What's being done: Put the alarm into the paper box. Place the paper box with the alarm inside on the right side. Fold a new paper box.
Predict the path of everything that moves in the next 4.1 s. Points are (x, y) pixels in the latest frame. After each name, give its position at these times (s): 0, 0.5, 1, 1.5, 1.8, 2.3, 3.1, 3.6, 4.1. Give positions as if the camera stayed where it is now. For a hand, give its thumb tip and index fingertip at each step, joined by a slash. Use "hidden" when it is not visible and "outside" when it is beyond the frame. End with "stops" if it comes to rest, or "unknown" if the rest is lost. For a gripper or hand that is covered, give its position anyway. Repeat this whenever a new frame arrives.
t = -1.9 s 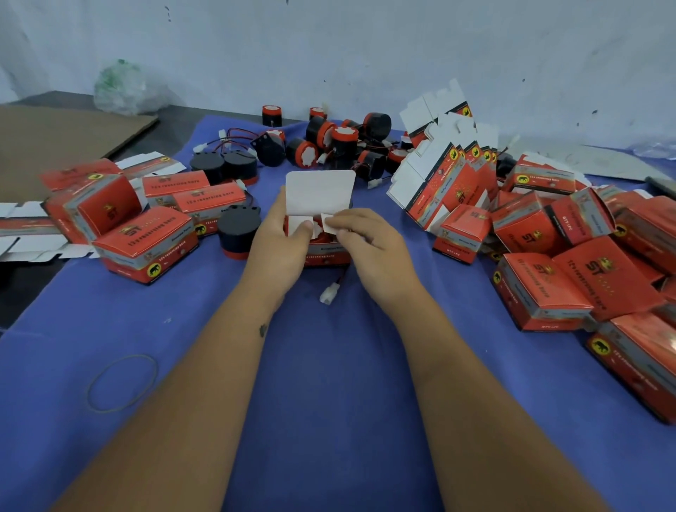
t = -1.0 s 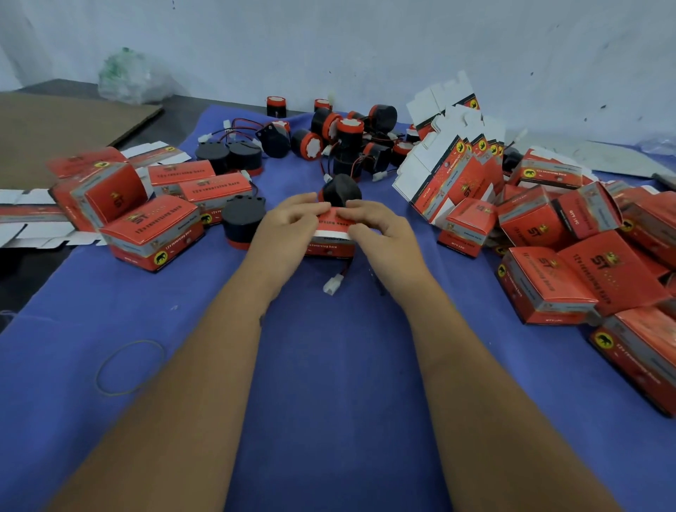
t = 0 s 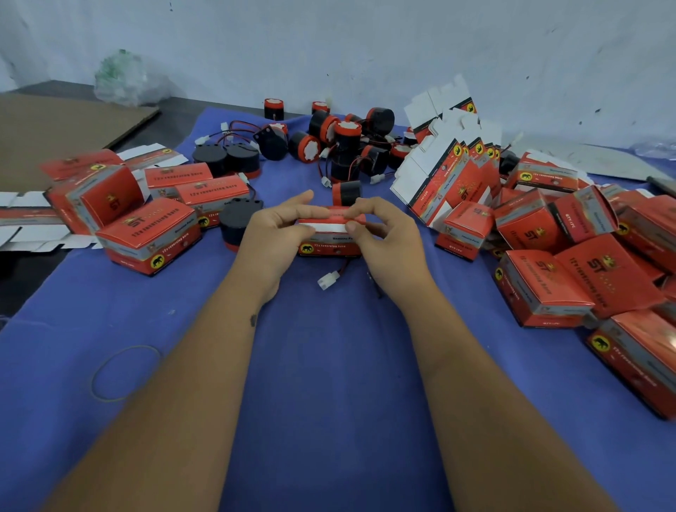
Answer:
red paper box: (328, 232) (333, 231) (336, 230) (342, 219) (489, 144) (504, 185) stops
red paper box: hidden hidden hidden hidden hidden hidden (393, 156) (383, 186) (314, 181)
black and red wired alarm: (346, 193) (346, 193) (346, 193) (346, 193) (346, 193) (346, 193) (287, 184) (264, 170) (264, 170)
left hand: (307, 233)/(330, 211) (327, 232)/(325, 218) (329, 230)/(329, 222) (329, 226)/(329, 223) (318, 218)/(329, 209) (354, 245)/(381, 248) (284, 226)/(249, 201) (299, 207)/(317, 195) (306, 187)/(275, 143)
right hand: (349, 221)/(344, 214) (365, 235)/(347, 224) (361, 239)/(351, 232) (346, 240)/(355, 222) (460, 176)/(479, 157) (390, 234)/(402, 213) (417, 196)/(413, 168) (378, 196)/(381, 186) (353, 195)/(348, 196)

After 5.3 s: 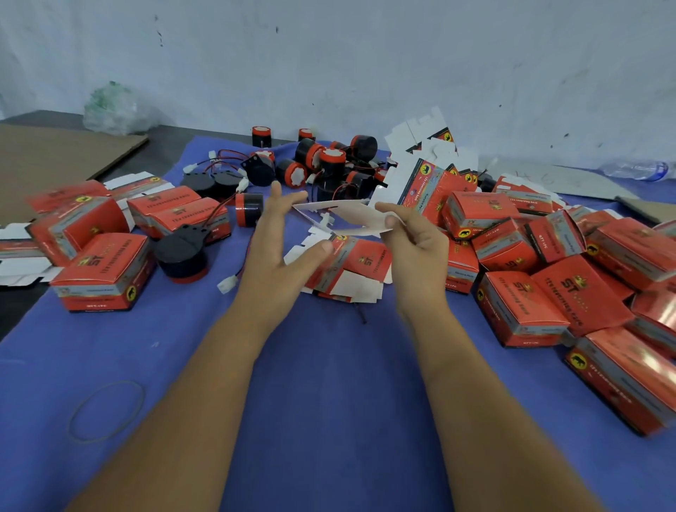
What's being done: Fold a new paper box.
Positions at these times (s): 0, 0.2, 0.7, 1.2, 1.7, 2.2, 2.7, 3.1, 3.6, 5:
red paper box: (346, 219) (345, 232) (306, 226) (310, 205) (326, 219) (318, 232) (333, 233) (325, 237) (317, 252) (224, 191)
left hand: (326, 240)/(310, 190) (335, 258)/(337, 205) (310, 243)/(294, 211) (328, 244)/(297, 196) (309, 214)/(298, 178) (295, 226)/(304, 201) (305, 217)/(316, 186) (297, 219)/(304, 189) (292, 229)/(314, 227) (235, 199)/(210, 201)
right hand: (390, 221)/(377, 206) (377, 233)/(365, 201) (301, 242)/(304, 209) (313, 234)/(335, 182) (336, 220)/(338, 195) (323, 234)/(332, 218) (335, 229)/(334, 213) (344, 214)/(323, 206) (334, 233)/(321, 229) (291, 230)/(275, 204)

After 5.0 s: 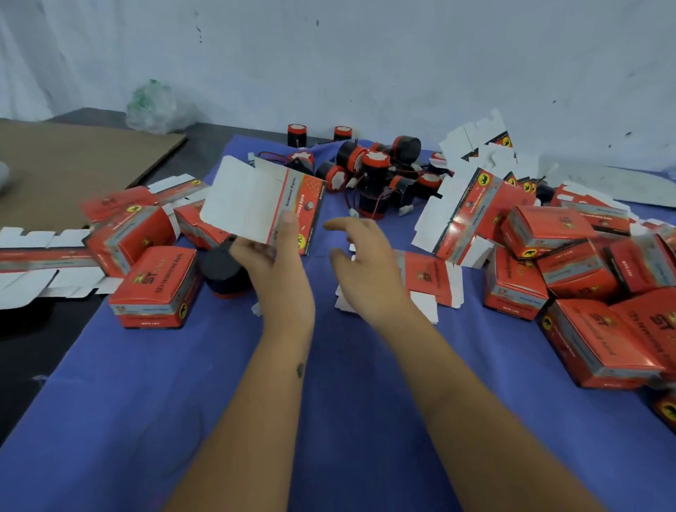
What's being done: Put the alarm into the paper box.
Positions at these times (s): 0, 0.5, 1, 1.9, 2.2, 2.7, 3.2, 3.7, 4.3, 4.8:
red paper box: (277, 208) (273, 208) (270, 208) (358, 244) (348, 245) (358, 247) (352, 259) (360, 265) (347, 258) (366, 261)
black and red wired alarm: hidden hidden (394, 200) (453, 206) (368, 257) (364, 264) (345, 264) (349, 270) (351, 274) (354, 275)

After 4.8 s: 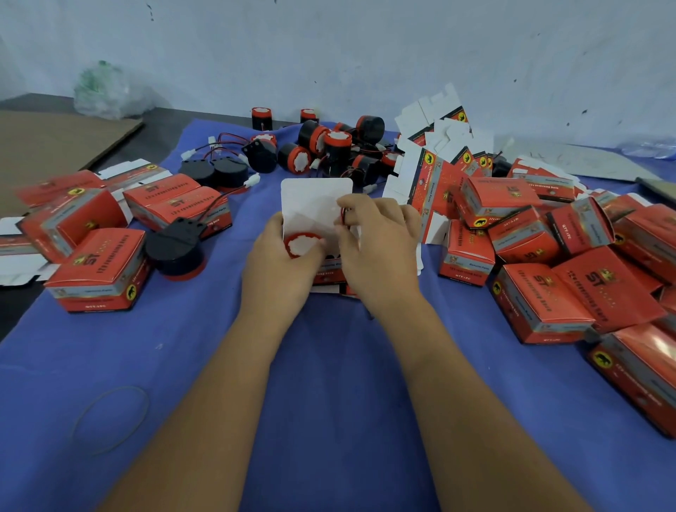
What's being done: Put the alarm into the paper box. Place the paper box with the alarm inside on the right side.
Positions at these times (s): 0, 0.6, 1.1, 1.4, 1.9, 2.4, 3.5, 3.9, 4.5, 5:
red paper box: (320, 234) (316, 238) (312, 247) (314, 258) (311, 252) (305, 257) (308, 248) (312, 243) (336, 202) (542, 147)
red paper box: (338, 289) (338, 289) (338, 289) (338, 289) (338, 289) (338, 289) (338, 289) (338, 289) (338, 289) (368, 255)
left hand: (326, 238)/(309, 216) (326, 236)/(302, 215) (290, 226)/(310, 216) (306, 237)/(304, 223) (311, 256)/(313, 220) (303, 244)/(309, 222) (306, 242)/(313, 230) (311, 246)/(310, 238) (291, 225)/(269, 194) (346, 275)/(350, 254)
right hand: (347, 224)/(342, 198) (346, 245)/(333, 201) (335, 236)/(327, 218) (343, 243)/(328, 220) (325, 255)/(327, 226) (322, 237)/(318, 226) (333, 244)/(336, 246) (327, 249)/(337, 260) (335, 227)/(359, 189) (492, 177)/(529, 148)

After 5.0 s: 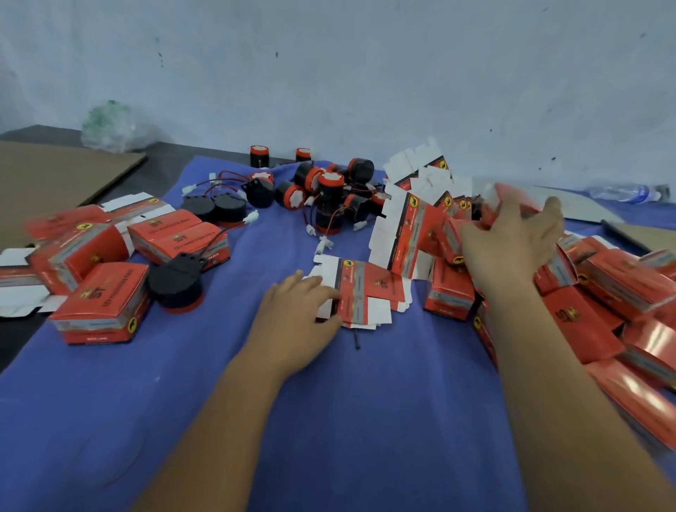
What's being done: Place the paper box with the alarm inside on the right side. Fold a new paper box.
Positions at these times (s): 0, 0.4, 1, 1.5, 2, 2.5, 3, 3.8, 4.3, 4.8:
red paper box: (507, 206) (528, 227) stops
red paper box: (359, 292) (327, 273) (265, 228) (292, 257) (296, 249) (298, 258) (308, 282) (311, 289) (308, 290) (309, 301)
left hand: (338, 310)/(342, 289) (287, 294)/(270, 296) (230, 233)/(230, 218) (272, 233)/(258, 207) (246, 228)/(255, 207) (255, 232)/(256, 216) (270, 245)/(300, 227) (294, 254)/(304, 231) (283, 255)/(286, 223) (286, 262)/(303, 246)
right hand: (469, 223)/(501, 198) (314, 292)/(325, 273) (322, 272)/(330, 226) (335, 251)/(323, 232) (305, 274)/(315, 237) (293, 280)/(301, 245) (307, 260)/(318, 234) (317, 262)/(314, 246) (321, 259)/(311, 235) (315, 267)/(303, 254)

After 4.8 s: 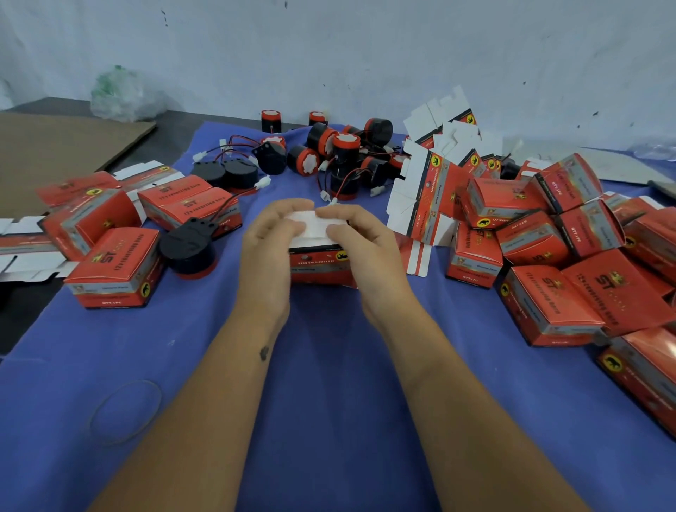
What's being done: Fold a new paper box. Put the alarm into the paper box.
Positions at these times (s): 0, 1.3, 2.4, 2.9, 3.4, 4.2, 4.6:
red paper box: (318, 248) (335, 222) (155, 165) (237, 178) (299, 213) (320, 220) (313, 232)
black and red wired alarm: (188, 250) (188, 250) hidden (327, 196) (381, 199) (315, 234) (297, 236)
left hand: (297, 224)/(315, 206) (336, 217)/(294, 181) (176, 174)/(134, 170) (251, 184)/(220, 168) (326, 239)/(285, 217) (326, 262)/(310, 230) (319, 228)/(309, 207)
right hand: (328, 229)/(315, 215) (355, 227)/(358, 206) (212, 257)/(213, 247) (314, 219)/(337, 178) (364, 217)/(402, 182) (313, 239)/(331, 235) (369, 216)/(386, 195)

